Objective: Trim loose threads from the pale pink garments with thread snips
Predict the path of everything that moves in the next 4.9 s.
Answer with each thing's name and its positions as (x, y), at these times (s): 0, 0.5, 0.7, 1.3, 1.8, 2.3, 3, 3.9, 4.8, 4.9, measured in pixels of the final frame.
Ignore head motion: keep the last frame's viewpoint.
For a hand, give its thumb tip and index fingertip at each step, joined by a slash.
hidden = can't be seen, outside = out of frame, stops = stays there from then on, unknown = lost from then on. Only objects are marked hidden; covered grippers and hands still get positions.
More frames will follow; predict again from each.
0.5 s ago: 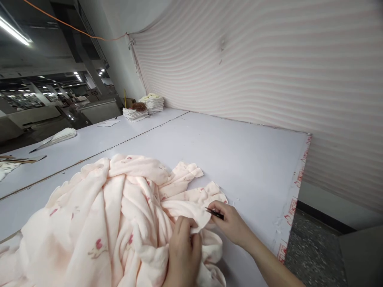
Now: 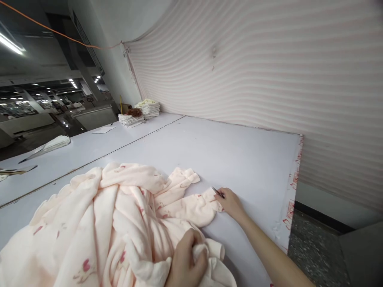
black thread snips: (218, 193) (230, 221) (224, 217) (223, 225) (216, 222) (217, 229) (214, 193) (205, 211) (206, 223) (209, 220)
pale pink fleece garment: (159, 233) (163, 231) (162, 230) (163, 231) (163, 231) (162, 230) (162, 230) (160, 223) (160, 228) (160, 229)
left hand: (204, 251)/(204, 249) (203, 221)/(202, 224) (197, 229)/(196, 232) (202, 230)/(203, 232) (203, 228)/(204, 220) (200, 225)/(202, 226) (211, 242)/(215, 238) (187, 224)/(190, 219) (191, 228)/(193, 237) (191, 229)/(193, 237)
right hand: (216, 195)/(216, 197) (216, 222)/(214, 216) (215, 216)/(214, 218) (213, 223)/(214, 227) (207, 220)/(205, 225) (209, 229)/(206, 231) (206, 194)/(205, 191) (202, 209)/(197, 202) (205, 224)/(201, 221) (206, 223)/(201, 221)

